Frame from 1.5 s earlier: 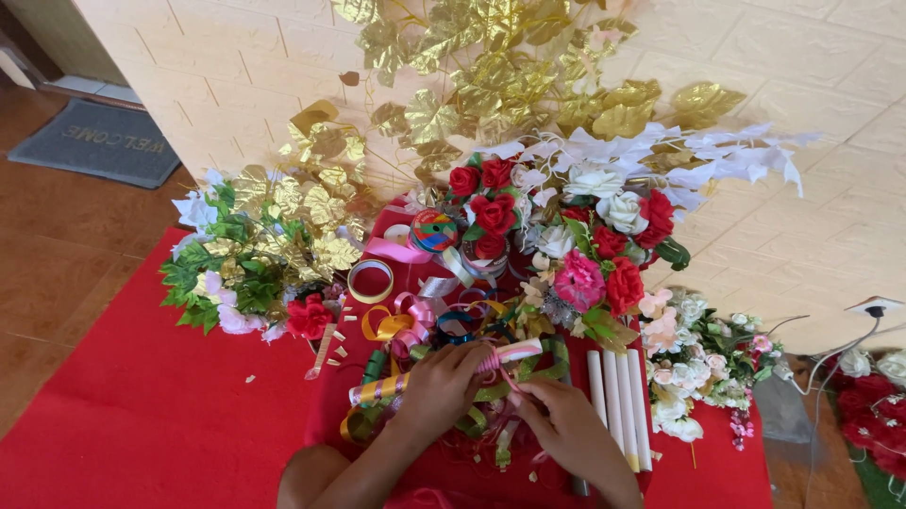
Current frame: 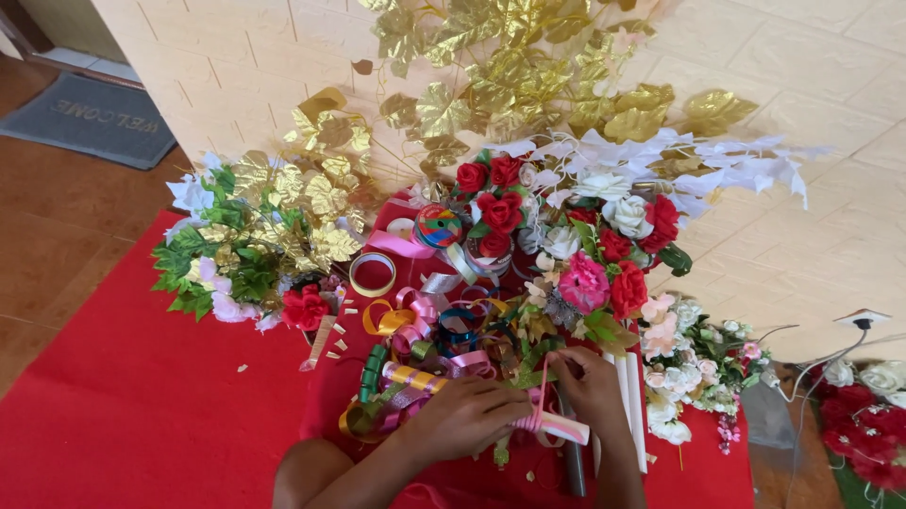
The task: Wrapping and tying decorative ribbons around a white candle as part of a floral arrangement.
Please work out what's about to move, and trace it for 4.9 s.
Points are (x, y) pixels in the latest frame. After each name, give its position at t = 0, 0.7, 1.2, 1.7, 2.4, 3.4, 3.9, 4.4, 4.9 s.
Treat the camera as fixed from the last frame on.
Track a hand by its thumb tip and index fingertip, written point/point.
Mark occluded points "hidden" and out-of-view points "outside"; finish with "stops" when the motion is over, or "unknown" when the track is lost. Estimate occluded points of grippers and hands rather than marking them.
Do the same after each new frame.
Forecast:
white candle with yellow and pink wrapping: (486, 402) (472, 381) (463, 390) (463, 389) (470, 369) (471, 382) (474, 393) (488, 415) (483, 406)
thin pink ribbon: (542, 394) (519, 367) (514, 367) (512, 365) (518, 381) (522, 414) (554, 427) (562, 404) (542, 398)
left hand: (517, 421)/(528, 412) (501, 383)/(503, 336) (478, 356)/(492, 347) (469, 344)/(481, 344) (496, 369)/(494, 333) (512, 386)/(516, 361) (520, 407)/(528, 396) (525, 434)/(534, 429) (524, 422)/(523, 422)
right hand: (551, 357)/(548, 363) (536, 376)/(533, 395) (540, 386)/(529, 398) (539, 386)/(533, 402) (535, 413)/(541, 440) (522, 460)/(525, 465) (569, 442)/(563, 444) (590, 376)/(570, 384) (553, 354)/(545, 367)

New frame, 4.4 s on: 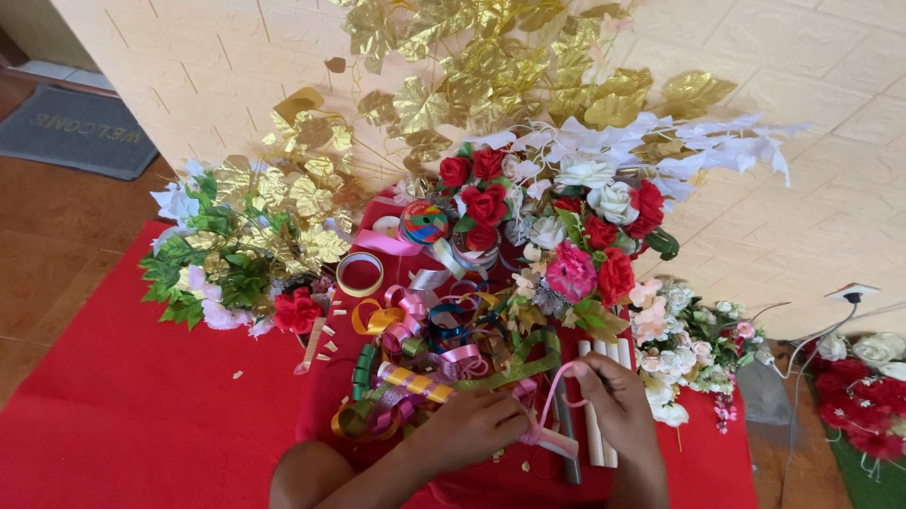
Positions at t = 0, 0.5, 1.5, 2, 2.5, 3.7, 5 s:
white candle with yellow and pink wrapping: (478, 410) (471, 402) (418, 362) (437, 375) (465, 400) (423, 363) (457, 396)
thin pink ribbon: (551, 396) (533, 390) (491, 376) (515, 398) (536, 400) (494, 356) (529, 395)
left hand: (517, 427)/(524, 422) (513, 416)/(512, 416) (468, 355)/(469, 342) (486, 383)/(494, 367) (505, 416)/(512, 411) (472, 356)/(466, 320) (500, 411)/(519, 400)
right hand: (577, 366)/(558, 375) (542, 346)/(534, 359) (493, 400)/(504, 427) (531, 414)/(537, 430) (548, 383)/(547, 389) (505, 377)/(505, 393) (536, 375)/(540, 387)

